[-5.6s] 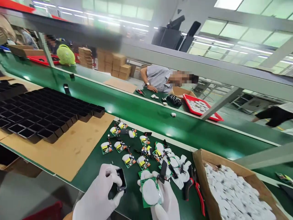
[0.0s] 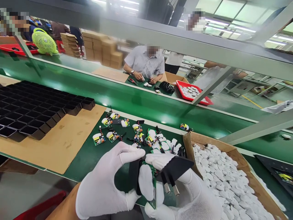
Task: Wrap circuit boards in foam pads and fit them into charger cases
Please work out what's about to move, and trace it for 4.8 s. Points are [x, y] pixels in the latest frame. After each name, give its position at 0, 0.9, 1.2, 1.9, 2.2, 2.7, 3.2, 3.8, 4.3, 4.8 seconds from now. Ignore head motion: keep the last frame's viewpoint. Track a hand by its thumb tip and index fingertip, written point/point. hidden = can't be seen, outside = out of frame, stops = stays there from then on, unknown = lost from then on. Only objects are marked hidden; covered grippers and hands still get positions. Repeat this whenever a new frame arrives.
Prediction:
foam-padded circuit board with plug cap: [148, 182] [137, 177] [119, 173] [85, 154] [77, 147] [73, 137] [74, 138] [74, 137] [72, 139] [75, 136]
black charger case: [134, 175] [131, 176] [113, 175] [81, 156] [73, 149] [69, 140] [71, 141] [71, 141] [69, 141] [72, 140]
left hand: [133, 179]/[145, 155] [133, 185]/[138, 161] [116, 178]/[122, 158] [84, 162]/[80, 142] [75, 157]/[73, 138] [76, 144]/[71, 133] [77, 142]/[71, 138] [76, 143]/[71, 140] [74, 146]/[72, 134] [76, 143]/[72, 137]
right hand: [139, 195]/[149, 168] [127, 196]/[130, 159] [116, 176]/[123, 156] [91, 152]/[96, 137] [86, 140]/[69, 133] [73, 126]/[75, 125] [75, 141]/[75, 134] [72, 140]/[71, 135] [74, 134]/[73, 126] [73, 136]/[76, 130]

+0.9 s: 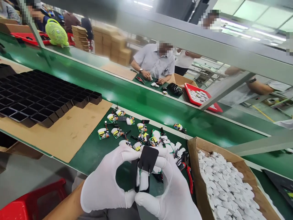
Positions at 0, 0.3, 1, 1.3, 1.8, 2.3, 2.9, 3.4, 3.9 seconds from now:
foam-padded circuit board with plug cap: [144, 177] [127, 171] [93, 148] [83, 139] [80, 129] [80, 130] [80, 130] [79, 131] [81, 128]
black charger case: [137, 175] [121, 172] [89, 149] [80, 141] [76, 132] [78, 133] [77, 133] [76, 133] [79, 133]
left hand: [137, 184]/[146, 161] [121, 175]/[131, 156] [91, 156]/[89, 135] [81, 149]/[81, 130] [82, 137]/[78, 126] [82, 135]/[78, 130] [81, 136]/[78, 132] [80, 139]/[78, 126] [82, 136]/[78, 129]
right hand: [136, 195]/[139, 159] [125, 173]/[132, 155] [99, 147]/[104, 132] [94, 134]/[78, 126] [81, 119]/[83, 118] [81, 133]/[82, 127] [79, 132]/[78, 128] [81, 127]/[80, 119] [80, 129]/[83, 123]

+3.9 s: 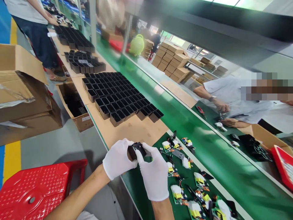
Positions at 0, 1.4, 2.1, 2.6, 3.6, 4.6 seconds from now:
foam-padded circuit board with plug cap: [137, 149] [133, 150] [133, 149] [136, 147] [149, 141] [134, 148]
black charger case: [134, 152] [130, 153] [130, 153] [132, 151] [144, 144] [133, 150]
left hand: [134, 155]/[133, 147] [132, 151]/[132, 148] [133, 152]/[133, 148] [129, 154]/[130, 138] [119, 136]/[123, 132] [118, 136]/[123, 133]
right hand: [139, 151]/[141, 145] [136, 153]/[134, 147] [135, 152]/[134, 147] [138, 153]/[138, 148] [144, 148]/[144, 143] [133, 150]/[133, 147]

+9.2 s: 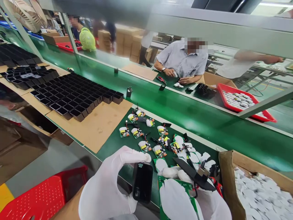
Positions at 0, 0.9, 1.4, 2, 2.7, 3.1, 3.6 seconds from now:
foam-padded circuit board with plug cap: [177, 198] [152, 188] [150, 184] [146, 181] [139, 170] [115, 151] [86, 133]
black charger case: [143, 182] [138, 180] [136, 178] [134, 175] [133, 170] [114, 154] [92, 139]
left hand: [132, 186]/[148, 160] [132, 184]/[149, 159] [132, 182]/[148, 157] [133, 178]/[145, 155] [135, 175]/[138, 154] [117, 156]/[117, 140] [94, 148]/[96, 130]
right hand: [179, 181]/[177, 163] [142, 218]/[158, 164] [144, 211]/[152, 168] [140, 200]/[148, 169] [132, 173]/[137, 158] [117, 155]/[118, 142] [97, 132]/[96, 126]

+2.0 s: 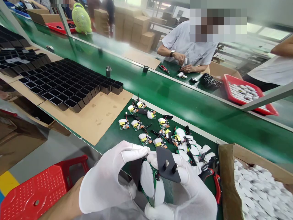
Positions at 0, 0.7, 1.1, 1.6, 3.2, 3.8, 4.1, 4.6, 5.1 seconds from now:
foam-padded circuit board with plug cap: [149, 180] [142, 168] [120, 150] [93, 133] hidden [98, 119] stops
black charger case: [136, 172] [135, 167] [114, 149] [90, 132] [100, 124] [96, 121] [97, 121] stops
left hand: [134, 174]/[148, 152] [136, 171]/[141, 149] [117, 151]/[117, 134] [92, 141]/[94, 123] [103, 127]/[92, 112] [95, 123]/[94, 123] [96, 126]/[99, 121] [102, 123]/[101, 118] [100, 122]/[99, 117]
right hand: [144, 206]/[154, 171] [133, 170]/[140, 155] [117, 149]/[118, 137] [95, 125]/[94, 118] [109, 120]/[96, 127] [104, 113]/[96, 102] [98, 113]/[96, 112] [99, 118]/[98, 116] [98, 120]/[97, 118]

